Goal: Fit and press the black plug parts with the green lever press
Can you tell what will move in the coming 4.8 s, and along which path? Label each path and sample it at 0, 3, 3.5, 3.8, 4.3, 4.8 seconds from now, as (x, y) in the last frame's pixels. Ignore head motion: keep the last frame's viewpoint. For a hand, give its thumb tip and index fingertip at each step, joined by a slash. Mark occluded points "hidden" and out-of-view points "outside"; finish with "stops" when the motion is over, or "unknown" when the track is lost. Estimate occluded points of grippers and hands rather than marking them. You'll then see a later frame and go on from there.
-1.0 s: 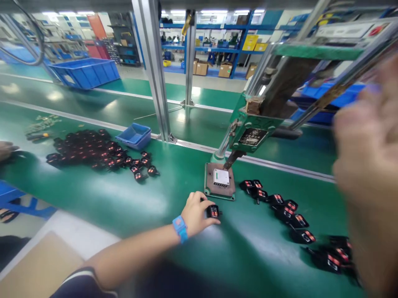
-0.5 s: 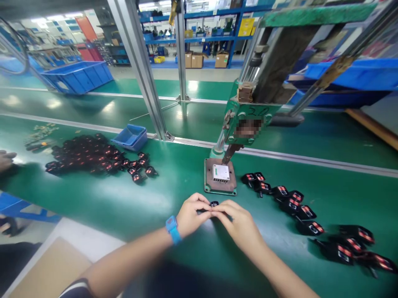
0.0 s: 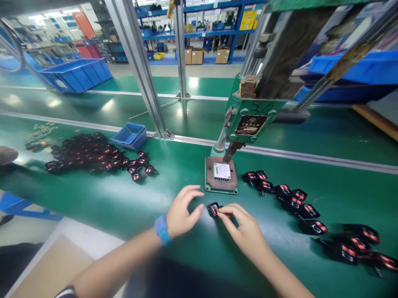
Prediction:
black plug part: (214, 209) (154, 175) stops
black plug part: (250, 177) (223, 167) (222, 167) (217, 199) stops
left hand: (204, 208)/(206, 198) (226, 176)/(226, 165) (229, 176)/(227, 166) (225, 207)/(222, 190) (220, 210)/(222, 208) (219, 207)/(222, 208)

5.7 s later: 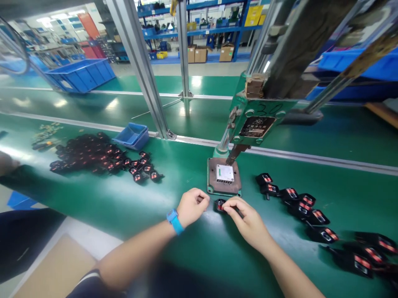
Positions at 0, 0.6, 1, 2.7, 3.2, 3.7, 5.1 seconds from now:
press lever with red knob: (354, 68) (354, 68) (354, 68) hidden hidden (359, 61) (359, 61)
black plug part: (220, 205) (221, 205) (200, 200) (162, 176) stops
black plug part: (264, 180) (264, 180) (264, 180) (226, 169) (228, 168) (222, 215) (224, 215)
left hand: (207, 198)/(208, 200) (220, 212)/(227, 201) (203, 205)/(203, 195) (230, 179)/(229, 168) (232, 180)/(230, 168) (227, 236)/(223, 206) (210, 206)/(211, 209)
right hand: (227, 207)/(224, 210) (228, 223)/(221, 217) (264, 187)/(275, 175) unknown

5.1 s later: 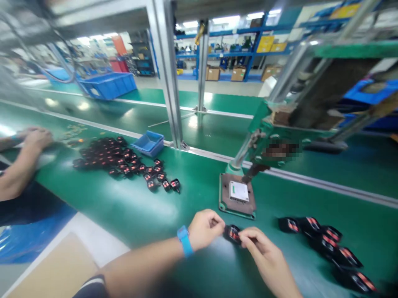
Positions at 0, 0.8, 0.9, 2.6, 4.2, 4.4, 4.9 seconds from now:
black plug part: (233, 234) (233, 230) (234, 230) hidden (178, 192) stops
black plug part: (289, 224) (289, 224) (289, 224) (239, 237) (238, 186) stops
left hand: (220, 222)/(221, 225) (232, 237)/(236, 221) (231, 237)/(236, 221) unknown
right hand: (241, 233)/(239, 239) (238, 249)/(230, 240) (239, 253)/(233, 243) (226, 246)/(231, 226) unknown

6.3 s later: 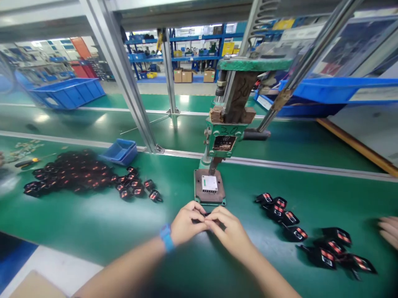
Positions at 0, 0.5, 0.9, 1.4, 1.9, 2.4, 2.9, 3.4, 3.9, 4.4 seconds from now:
left hand: (212, 225)/(211, 226) (207, 216)/(207, 217) (209, 218)/(208, 218) (206, 215)/(206, 215) (210, 219)/(214, 218) (207, 217)/(209, 219) (206, 219)/(209, 219) (194, 212)/(196, 202) (209, 224)/(212, 208) (208, 220)/(213, 208)
right hand: (208, 221)/(206, 223) (214, 215)/(212, 220) (213, 215)/(211, 217) (216, 213)/(214, 216) (216, 215)/(212, 217) (217, 212)/(215, 208) (211, 214)/(206, 213) (212, 219)/(208, 221) (218, 237)/(209, 230) (217, 237)/(209, 231)

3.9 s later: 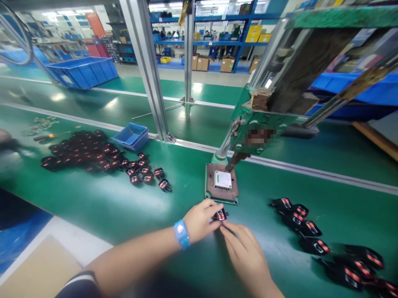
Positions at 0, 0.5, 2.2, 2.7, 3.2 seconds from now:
small blue bin: (131, 137) (131, 137) (112, 132) (328, 259) outside
black plug part: (220, 215) (221, 216) (170, 195) (170, 195) hidden
left hand: (221, 223)/(225, 207) (221, 218)/(226, 207) (118, 148)/(118, 148) (242, 284)/(244, 267) (165, 181)/(166, 167)
right hand: (229, 237)/(221, 228) (228, 237)/(220, 229) (189, 210)/(192, 191) unknown

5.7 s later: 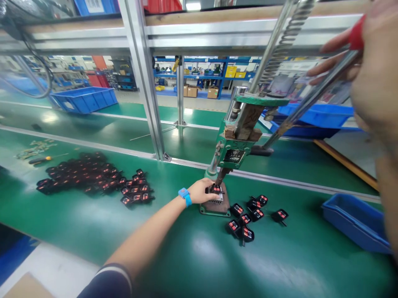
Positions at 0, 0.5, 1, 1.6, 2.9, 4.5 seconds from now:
black plug part: (215, 190) (216, 189) (208, 229) (209, 233) (200, 232) (210, 237)
left hand: (221, 198)/(219, 189) (220, 198)/(220, 188) (216, 245)/(214, 224) (209, 235)/(211, 236) unknown

